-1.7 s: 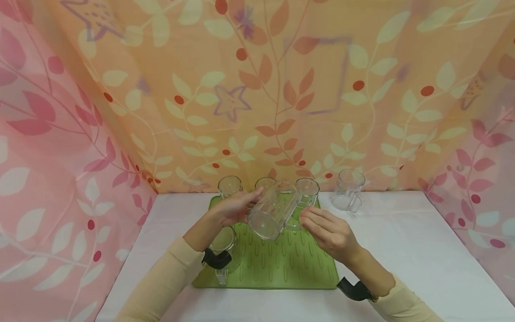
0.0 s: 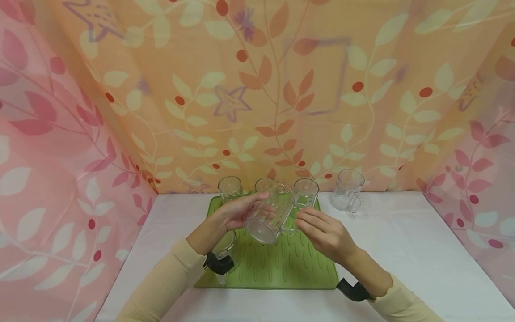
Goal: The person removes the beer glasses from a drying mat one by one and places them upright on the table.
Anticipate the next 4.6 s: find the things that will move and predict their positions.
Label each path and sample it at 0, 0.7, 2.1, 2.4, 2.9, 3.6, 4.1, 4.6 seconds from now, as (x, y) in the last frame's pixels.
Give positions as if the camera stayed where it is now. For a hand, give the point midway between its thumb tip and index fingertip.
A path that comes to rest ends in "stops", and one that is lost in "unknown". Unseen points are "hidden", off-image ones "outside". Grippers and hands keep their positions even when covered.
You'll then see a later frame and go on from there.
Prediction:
left hand: (268, 198) (266, 199) (262, 207) (260, 209) (259, 211) (263, 216) (265, 220) (266, 222)
right hand: (298, 225) (294, 228) (297, 219) (301, 214) (303, 212) (303, 212) (302, 216) (302, 217)

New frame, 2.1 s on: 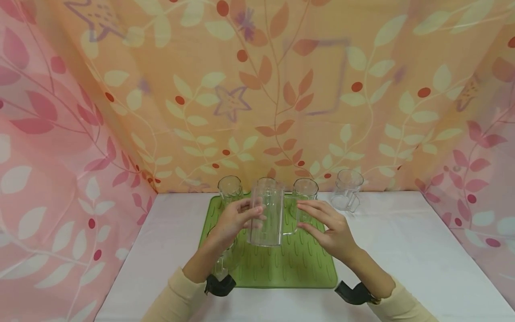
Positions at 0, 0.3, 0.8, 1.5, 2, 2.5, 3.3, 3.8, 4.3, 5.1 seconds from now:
clear glass beer mug: (267, 214) (266, 215) (267, 218) (270, 221) (271, 220) (273, 222) (274, 222) stops
left hand: (262, 206) (260, 208) (259, 211) (263, 215) (265, 219) (266, 221) (268, 224) stops

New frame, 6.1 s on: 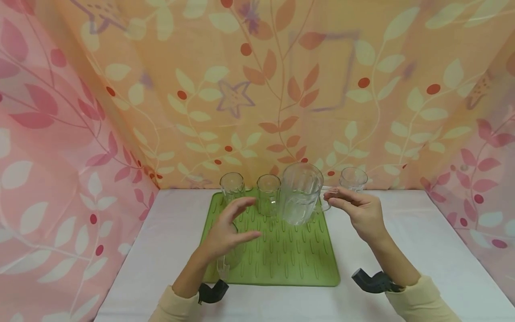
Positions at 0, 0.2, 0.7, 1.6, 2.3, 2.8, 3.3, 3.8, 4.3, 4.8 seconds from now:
clear glass beer mug: (301, 194) (308, 189) (325, 177) (359, 165) (381, 160) (391, 160) (398, 165) (398, 173) (393, 180) (387, 186)
left hand: (257, 218) (251, 217) (232, 213) (199, 227) (195, 243) (199, 249) (202, 256) (203, 259) stops
right hand: (330, 197) (337, 192) (357, 183) (389, 175) (409, 170) (416, 174) (422, 177) (419, 185) (411, 193) (404, 197)

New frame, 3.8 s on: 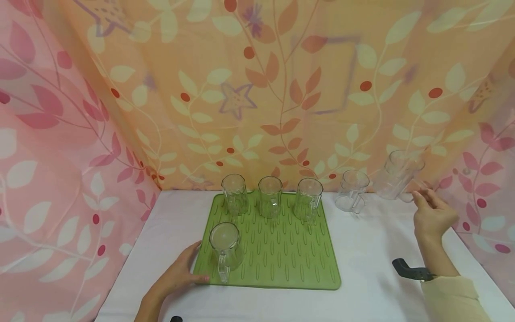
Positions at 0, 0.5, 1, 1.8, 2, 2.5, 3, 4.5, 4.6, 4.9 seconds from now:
clear glass beer mug: (399, 175) (394, 183) (388, 188) (381, 192) stops
right hand: (421, 188) (413, 195) (406, 200) (398, 206) (396, 206) (392, 206) (394, 213) (283, 235) (274, 239) (251, 253)

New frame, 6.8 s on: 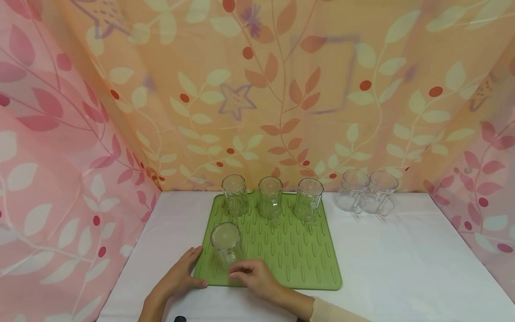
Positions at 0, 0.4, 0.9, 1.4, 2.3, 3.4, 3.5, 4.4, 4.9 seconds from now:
clear glass beer mug: (229, 246) (232, 244) (234, 244) (239, 243) (241, 242) (251, 237) (253, 236) (277, 214) (290, 205)
right hand: (227, 277) (237, 270) (244, 265) (253, 257) (259, 250) (269, 242) (271, 240) (299, 222) (314, 215)

